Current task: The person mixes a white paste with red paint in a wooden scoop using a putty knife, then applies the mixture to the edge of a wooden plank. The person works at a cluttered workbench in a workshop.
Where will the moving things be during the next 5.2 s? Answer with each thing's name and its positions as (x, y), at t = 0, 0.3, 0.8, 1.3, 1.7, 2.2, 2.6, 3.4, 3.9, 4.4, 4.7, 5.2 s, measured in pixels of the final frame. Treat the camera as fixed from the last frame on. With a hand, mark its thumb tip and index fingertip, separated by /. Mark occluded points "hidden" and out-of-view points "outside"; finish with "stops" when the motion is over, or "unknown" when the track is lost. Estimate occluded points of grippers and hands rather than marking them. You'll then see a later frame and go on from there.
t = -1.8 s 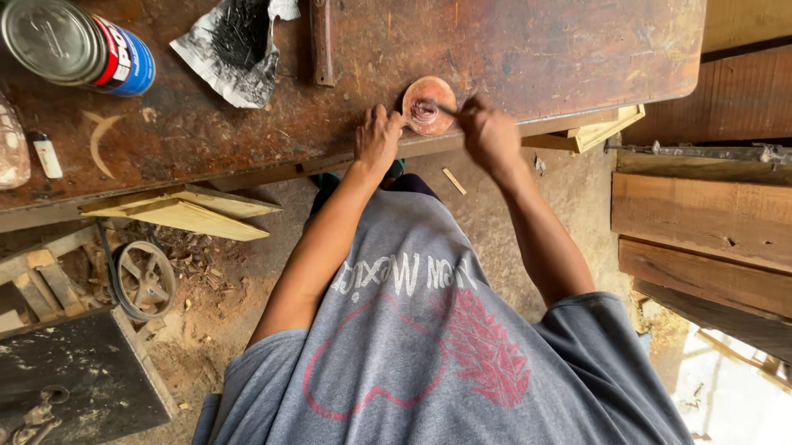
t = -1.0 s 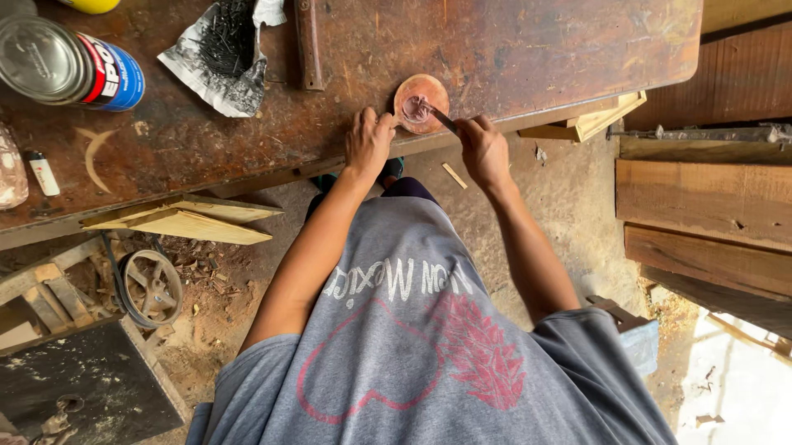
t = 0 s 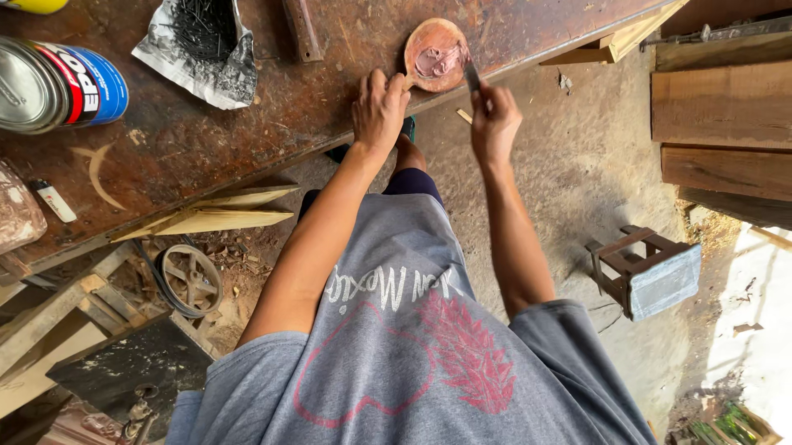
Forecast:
metal putty knife: (471, 77) (437, 101) (473, 59) (477, 45) (460, 66) (460, 63) (471, 41) (453, 65) (454, 63) (456, 63) stops
left hand: (409, 98)/(403, 84) (407, 100)/(400, 85) (407, 94)/(402, 75) (401, 80)/(398, 77) (401, 79)/(401, 74) stops
right hand: (479, 93)/(483, 87) (442, 116)/(446, 112) (482, 94)/(478, 80) (492, 66)/(479, 65) (486, 67)/(471, 61) (485, 61)/(475, 61) (494, 54)/(481, 52) (488, 61)/(485, 65) stops

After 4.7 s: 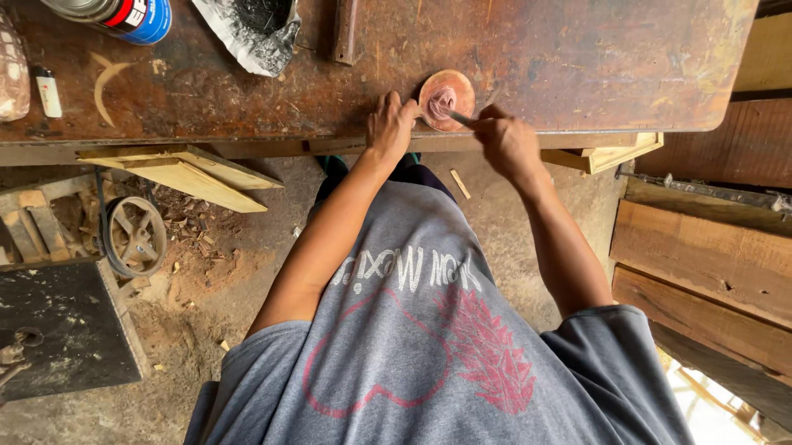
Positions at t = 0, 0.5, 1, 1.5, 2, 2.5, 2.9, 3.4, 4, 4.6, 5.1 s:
round wooden scoop with pink paste: (445, 100) (447, 100) (447, 101) (448, 103) (448, 102) (448, 104) (448, 100) (448, 102) (449, 96) (447, 92) (441, 123)
metal putty knife: (459, 117) (462, 114) (464, 114) (459, 120) (459, 117) (478, 111) (478, 135) (482, 114) (443, 127) (463, 106) (468, 128)
left hand: (412, 118)/(414, 112) (412, 120)/(414, 114) (414, 119)/(415, 113) (412, 120)/(413, 115) (414, 118)/(415, 112) (414, 120)/(415, 113) (415, 124)/(414, 114) (415, 124)/(415, 114) (414, 122)/(410, 111) (412, 115)/(410, 103) (416, 98)/(417, 97)
right hand: (483, 124)/(476, 122) (485, 122)/(479, 124) (488, 117)/(483, 119) (482, 124)/(479, 128) (484, 117)/(480, 119) (494, 122)/(490, 116) (491, 147)/(490, 140) (487, 137)/(487, 129) (451, 144)/(451, 135) (482, 113)/(463, 101) (494, 141)/(487, 135)

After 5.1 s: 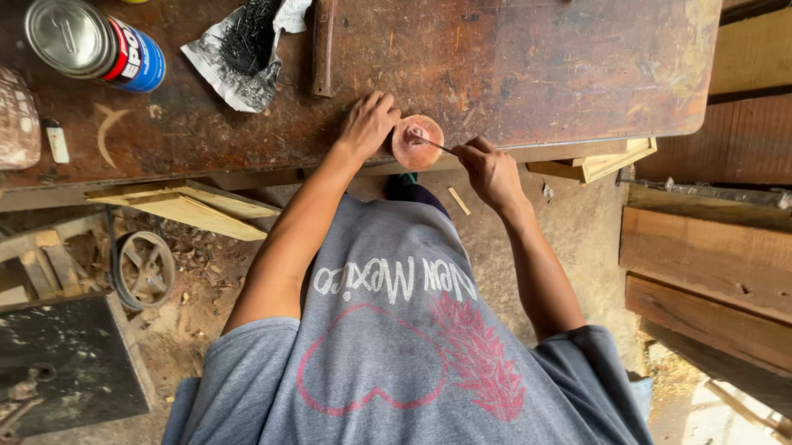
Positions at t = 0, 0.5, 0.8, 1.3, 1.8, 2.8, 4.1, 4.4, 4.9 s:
round wooden scoop with pink paste: (417, 142) (415, 141) (416, 150) (421, 146) (422, 117) (418, 121) (419, 123) (421, 124) (425, 119)
metal putty knife: (437, 146) (448, 138) (440, 140) (453, 152) (437, 138) (428, 134) (430, 144) (436, 148) (415, 146)
left hand: (390, 121)/(391, 120) (395, 123)/(391, 118) (391, 125)/(390, 120) (389, 124)/(393, 117) (390, 140)/(393, 131) (387, 141)/(386, 131) (389, 145)/(386, 135) (391, 144)/(388, 135) (396, 145)/(388, 135)
right hand: (464, 157)/(456, 151) (466, 140)/(460, 136) (460, 137)/(450, 133) (467, 157)/(462, 153) (463, 151)/(447, 142) (447, 134)/(444, 138) (444, 153)/(445, 148) (443, 158)/(444, 153) (425, 159)/(426, 154)

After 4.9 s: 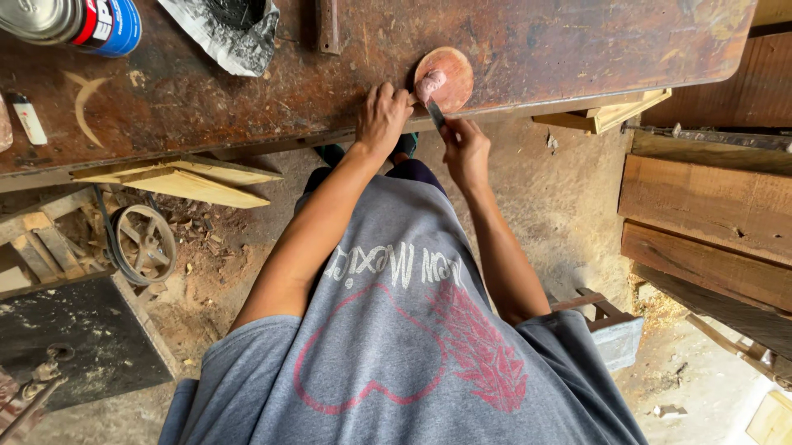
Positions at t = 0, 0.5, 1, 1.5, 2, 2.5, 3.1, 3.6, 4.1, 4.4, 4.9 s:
round wooden scoop with pink paste: (443, 80) (439, 77) (443, 74) (447, 80) (446, 75) (448, 80) (424, 114) (432, 115) (430, 113) (432, 110) (436, 108)
metal putty knife: (434, 114) (465, 74) (478, 59) (475, 69) (475, 63) (483, 73) (469, 117) (466, 109) (463, 135) (472, 126) (465, 118)
left hand: (410, 112)/(402, 101) (408, 110)/(403, 99) (410, 110)/(404, 98) (411, 107)/(406, 98) (411, 105)/(409, 98) (411, 107)/(412, 99) (399, 86)/(399, 86) (402, 86)/(403, 84) (395, 80)/(400, 76) (397, 75)/(399, 75) (402, 76)/(404, 73)
right hand: (446, 128)/(447, 122) (486, 96)/(464, 82) (488, 89)/(485, 93) (490, 89)/(484, 95) (492, 87)/(500, 89) (504, 84)/(485, 85) (482, 131)/(477, 122) (476, 121)/(475, 111) (474, 147)/(472, 137) (477, 142)/(467, 132) (477, 136)/(472, 127)

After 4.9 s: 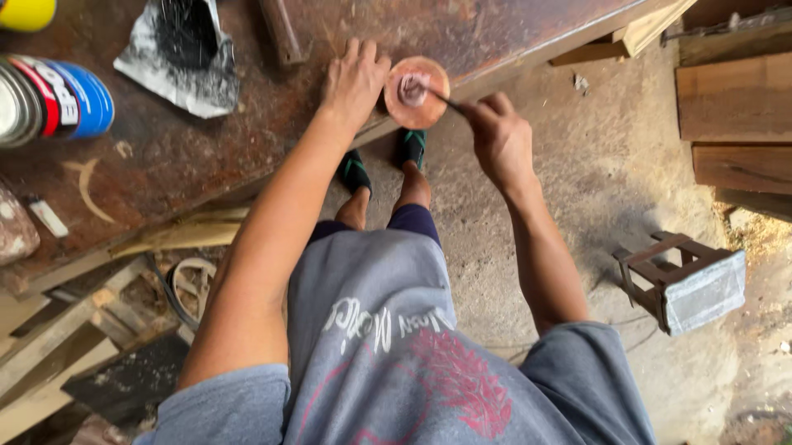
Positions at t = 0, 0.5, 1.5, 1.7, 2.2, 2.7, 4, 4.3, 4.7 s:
round wooden scoop with pink paste: (416, 93) (413, 85) (427, 93) (428, 85) (434, 87) (432, 87) (414, 95) (386, 91) (301, 143)
metal putty knife: (443, 99) (435, 96) (449, 115) (448, 124) (460, 113) (456, 123) (441, 101) (493, 71) outside
left hand: (370, 70)/(371, 67) (366, 70)/(368, 65) (371, 67)/(368, 66) (371, 65)/(371, 64) (370, 62)/(372, 60) (368, 62)/(369, 60) (370, 65)/(372, 60) (344, 83)/(345, 74) (300, 171)/(291, 167)
right hand: (462, 114)/(454, 105) (460, 128)/(449, 106) (448, 146)/(449, 130) (448, 156)/(448, 142) (470, 140)/(476, 124) (465, 145)/(463, 135) (471, 117)/(456, 102) (517, 107)/(512, 93) (572, 30)/(561, 28)

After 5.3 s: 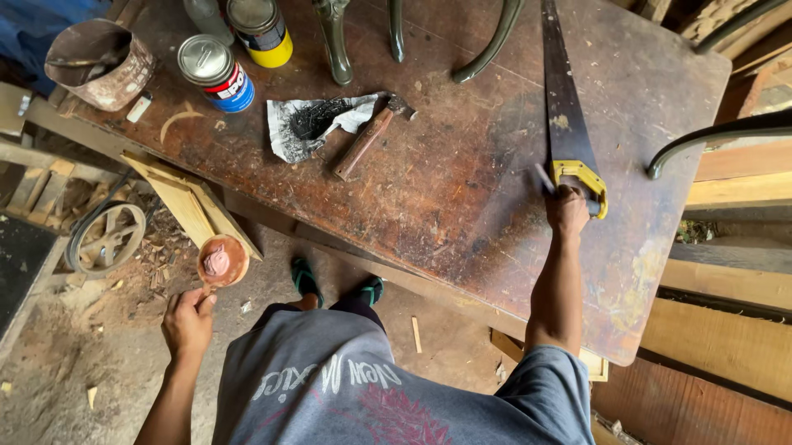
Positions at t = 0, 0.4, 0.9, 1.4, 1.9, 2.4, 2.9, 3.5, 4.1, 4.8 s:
round wooden scoop with pink paste: (223, 261) (222, 261) (209, 272) (213, 229) (272, 153) (272, 153) (272, 153) (272, 153) (272, 153) hidden
metal putty knife: (546, 179) (553, 184) (591, 158) (484, 258) (438, 369) (405, 391) outside outside outside outside
hand saw with yellow handle: (572, 158) (568, 160) (583, 135) (579, 144) stops
light wooden plank: (177, 201) (177, 201) (177, 201) (177, 201) (177, 201) (140, 176) (125, 343) outside outside (594, 377)
left hand: (214, 297)/(202, 290) (209, 297)/(197, 291) (194, 314)/(182, 307) (202, 261)/(197, 258) (194, 192)/(186, 182) (196, 211)/(199, 202) (149, 302)/(180, 302) (421, 385)/(436, 372) outside (665, 417)/(682, 408)
right hand: (549, 188)/(559, 185) (561, 201)/(562, 192) (594, 168)/(605, 166) (476, 249)/(487, 238) (433, 338)/(447, 330) (394, 379)/(415, 376) outside outside outside outside

